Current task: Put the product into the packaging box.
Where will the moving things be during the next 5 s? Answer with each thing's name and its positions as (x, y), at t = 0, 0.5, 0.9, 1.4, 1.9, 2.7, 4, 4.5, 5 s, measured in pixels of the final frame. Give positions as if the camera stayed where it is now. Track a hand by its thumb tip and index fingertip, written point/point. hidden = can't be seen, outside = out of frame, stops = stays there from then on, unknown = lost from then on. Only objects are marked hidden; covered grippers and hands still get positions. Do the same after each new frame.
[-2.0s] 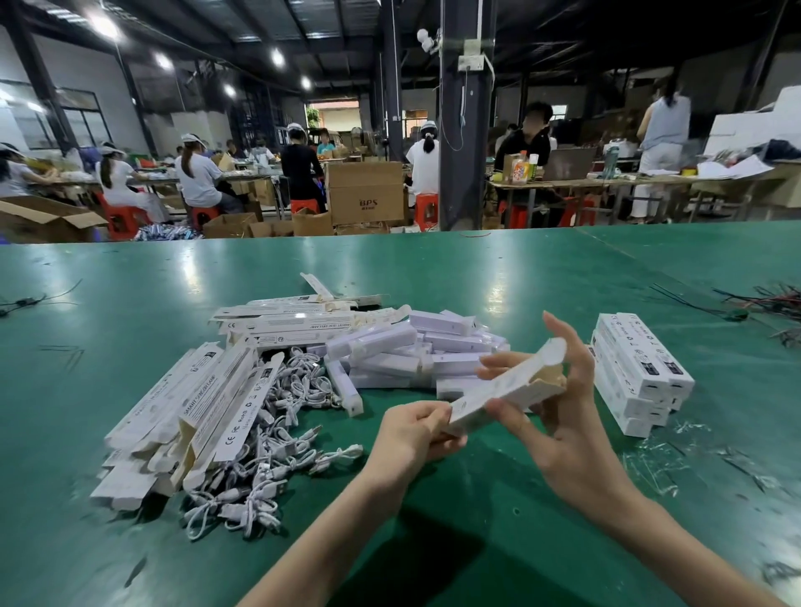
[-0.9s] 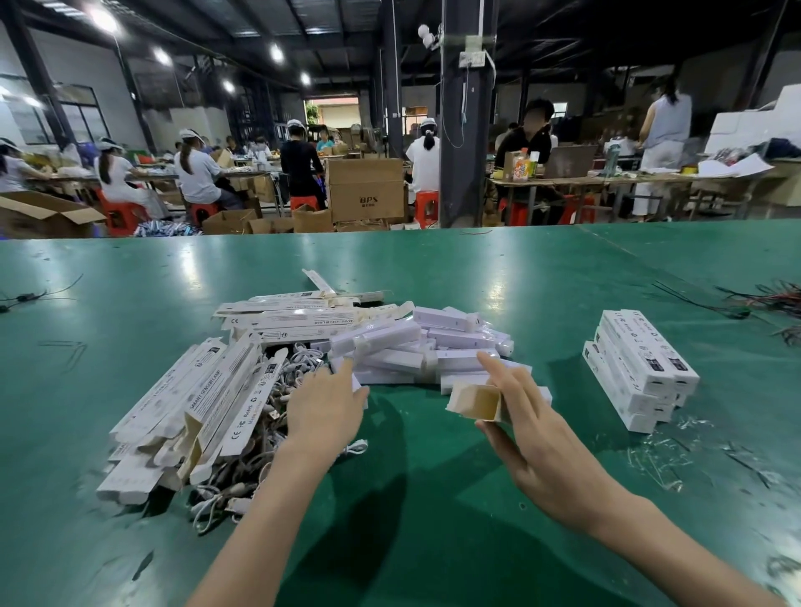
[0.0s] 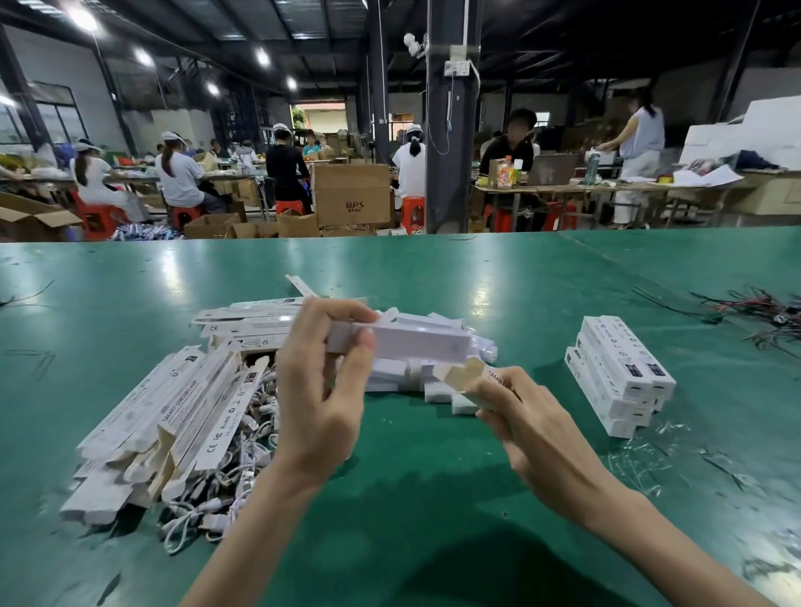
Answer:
white packaging box: (484, 383) (488, 399) (486, 403) (491, 399) (491, 407) (488, 403) (494, 409) (494, 409) (488, 415)
white sensor light bar: (400, 342) (406, 373) (427, 380) (461, 382) hidden hidden hidden hidden hidden
coiled white USB cable: hidden hidden hidden hidden hidden (321, 406) (466, 390) (457, 381) (451, 396)
left hand: (373, 331)/(377, 322) (383, 347)/(390, 354) (436, 369)/(413, 345) (455, 386)/(454, 381) (463, 396)/(461, 438) (327, 415)/(322, 412) (471, 385)/(448, 358) (456, 386)/(457, 366) (447, 386)/(443, 381)
right hand: (487, 422)/(464, 388) (499, 439)/(449, 402) (489, 438)/(442, 404) (494, 433)/(449, 394) (479, 438)/(451, 405) (470, 423)/(508, 391) (463, 421)/(496, 383) (469, 419)/(493, 381) (460, 427)/(482, 385)

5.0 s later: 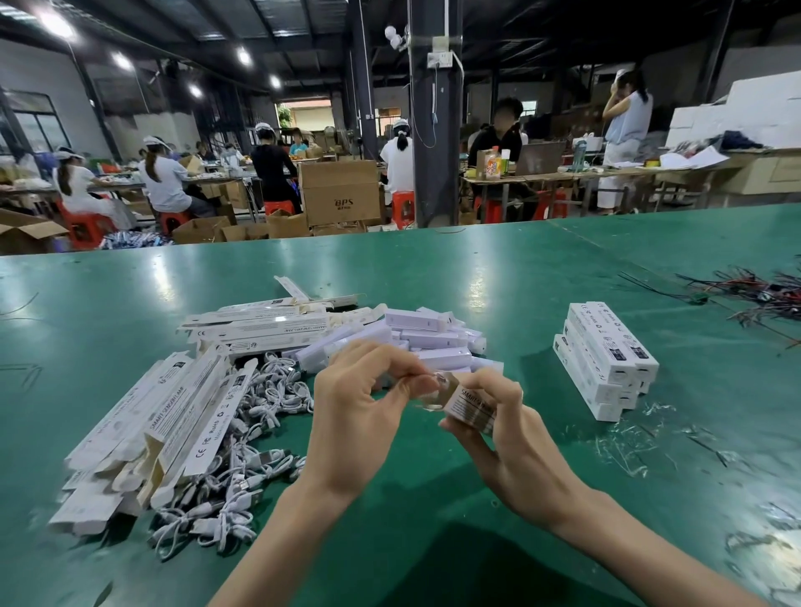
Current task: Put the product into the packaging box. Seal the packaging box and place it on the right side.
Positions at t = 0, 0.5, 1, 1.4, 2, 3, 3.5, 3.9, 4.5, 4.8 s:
white packaging box: (472, 407) (478, 407) (461, 425) (473, 396) (474, 392) (471, 405) (472, 405) (477, 402) (430, 410) (530, 303)
coiled white USB cable: (434, 389) (449, 380) hidden hidden hidden hidden hidden hidden hidden hidden
left hand: (430, 379)/(425, 375) (457, 394)/(453, 401) (487, 437)/(460, 441) (447, 382)/(431, 360) (460, 388)/(464, 358) (448, 384)/(452, 375) (449, 388)/(452, 379) (463, 392)/(464, 396) (366, 360)/(368, 359) (382, 382)/(383, 362)
right hand: (446, 420)/(463, 377) (449, 419)/(464, 376) (466, 429)/(446, 388) (451, 410)/(464, 364) (460, 410)/(458, 364) (453, 418)/(465, 372) (452, 419)/(464, 375) (458, 415)/(465, 367) (437, 444)/(438, 404) (532, 329)/(538, 307)

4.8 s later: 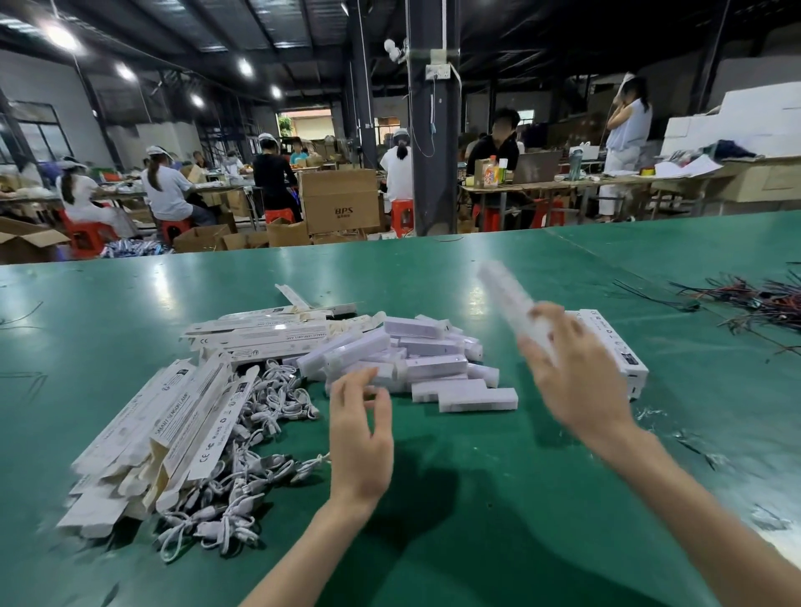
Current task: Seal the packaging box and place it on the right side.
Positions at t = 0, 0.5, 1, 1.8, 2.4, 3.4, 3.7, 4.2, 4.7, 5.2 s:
white packaging box: (521, 312) (603, 321) (611, 330) stops
white packaging box: (222, 428) (222, 428) (203, 408) (446, 424) (438, 444) (482, 357) (451, 380) (459, 396) (451, 400) (455, 402)
left hand: (381, 387)/(382, 368) (405, 419)/(415, 410) (237, 399)/(230, 384) (435, 399)/(434, 387) (450, 423)/(449, 398) (449, 406)/(420, 351) (452, 407)/(433, 351) (443, 398)/(445, 404) (440, 394)/(447, 377) (446, 398)/(448, 386)
right hand: (525, 335)/(531, 314) (606, 339)/(635, 334) (471, 417)/(467, 409) (454, 396)/(423, 402) (441, 419)/(426, 404) (470, 379)/(481, 334) (451, 409)/(451, 352) (461, 420)/(444, 374) (455, 417)/(439, 377) (456, 420)/(459, 368)

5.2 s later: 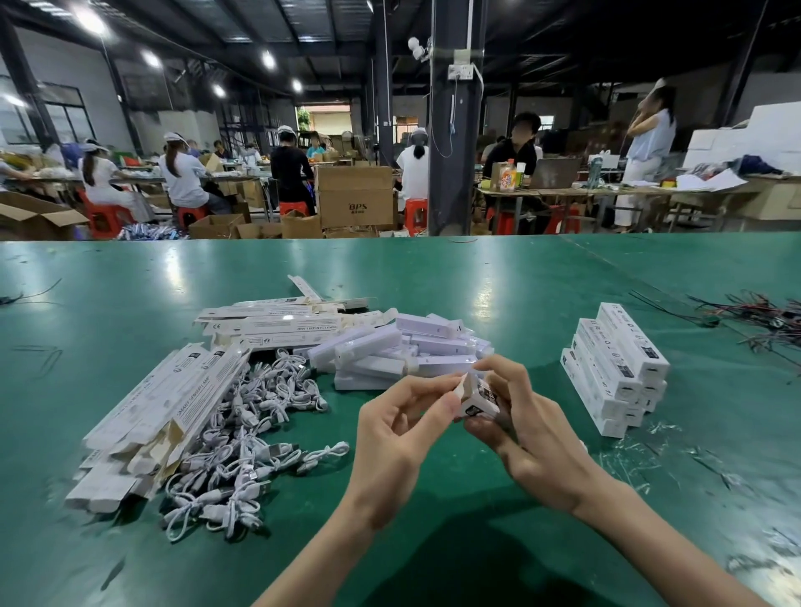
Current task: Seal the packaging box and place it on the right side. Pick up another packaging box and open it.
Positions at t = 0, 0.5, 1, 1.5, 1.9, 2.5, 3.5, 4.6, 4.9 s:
white packaging box: (479, 399) (477, 400) (483, 401) (482, 410) (432, 383) (401, 442) (482, 412) (482, 404) (490, 414)
white sensor light bar: (368, 345) (368, 345) (368, 345) (368, 345) (368, 345) (368, 345) (368, 345) (391, 338) (404, 391)
left hand: (460, 398)/(462, 385) (452, 397)/(460, 383) (457, 407)/(463, 396) (456, 410)/(457, 410) (359, 381)/(373, 389) (444, 446)/(455, 437) (454, 409)/(450, 418) (352, 357)/(355, 353) (347, 380)/(355, 381)
right hand: (468, 420)/(474, 368) (462, 424)/(461, 380) (465, 421)/(461, 379) (456, 429)/(452, 383) (480, 402)/(485, 356) (429, 449)/(420, 413) (460, 436)/(450, 380) (480, 438)/(437, 394) (473, 439)/(443, 410)

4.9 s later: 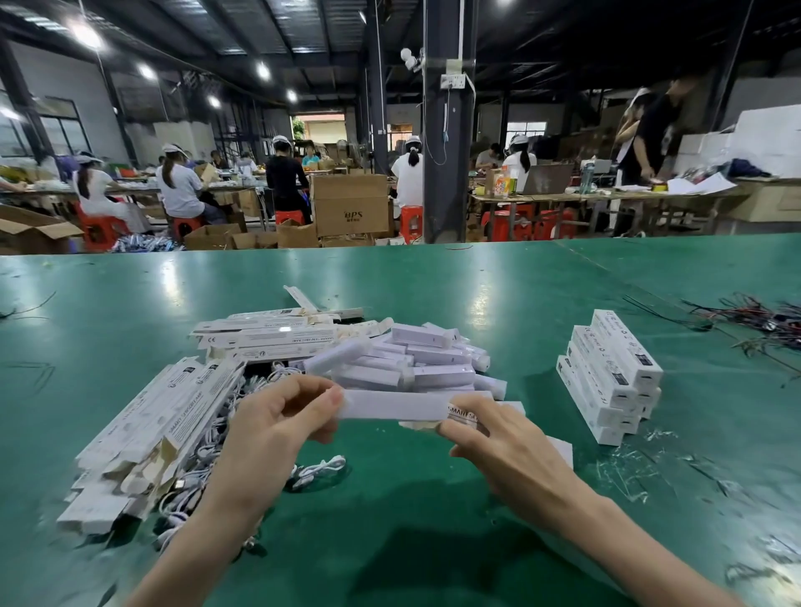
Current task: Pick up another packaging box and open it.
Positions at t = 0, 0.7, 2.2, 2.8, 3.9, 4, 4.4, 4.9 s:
white packaging box: (486, 426) (492, 434) (491, 441) (487, 425) (494, 433) (494, 434) (494, 439) (496, 444)
white sensor light bar: (398, 405) (383, 413) hidden hidden hidden hidden hidden hidden
coiled white USB cable: hidden hidden hidden (348, 400) (405, 413) (405, 409) (421, 416) (428, 426)
left hand: (340, 395)/(349, 396) (333, 388)/(340, 389) (476, 464)/(482, 458) (350, 409)/(341, 416) (404, 415)/(422, 412) (421, 410)/(423, 405) (422, 420)/(437, 380) (425, 422)/(432, 414)
right hand: (469, 450)/(439, 422) (459, 447)/(445, 422) (485, 464)/(440, 425) (458, 451)/(461, 406) (466, 455)/(462, 406) (464, 459)/(459, 409) (466, 459)/(456, 410) (467, 466)/(454, 416)

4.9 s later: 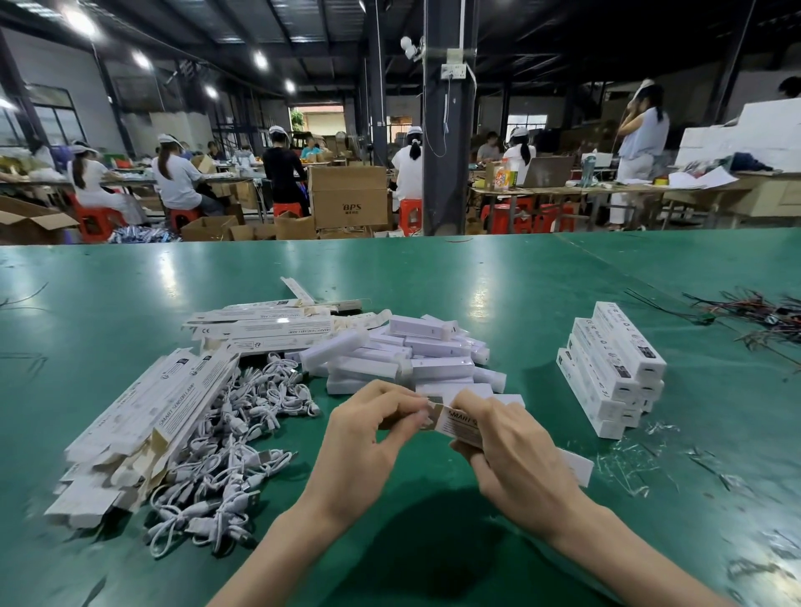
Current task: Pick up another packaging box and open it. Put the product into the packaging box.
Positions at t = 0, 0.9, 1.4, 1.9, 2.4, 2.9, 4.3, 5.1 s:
white packaging box: (496, 437) (493, 436) (497, 437) (496, 437) (495, 444) (499, 440) (464, 417) (452, 425)
left hand: (423, 414)/(431, 405) (399, 424)/(409, 420) (416, 420)/(424, 364) (410, 420)/(432, 394) (424, 422)/(432, 406) (452, 453)/(449, 406) (447, 422)/(396, 379) (441, 433)/(447, 402)
right hand: (466, 459)/(454, 407) (452, 456)/(450, 397) (455, 446)/(431, 394) (457, 444)/(433, 395) (455, 457)/(429, 407) (457, 450)/(441, 396) (449, 429)/(444, 400) (445, 431)/(428, 401)

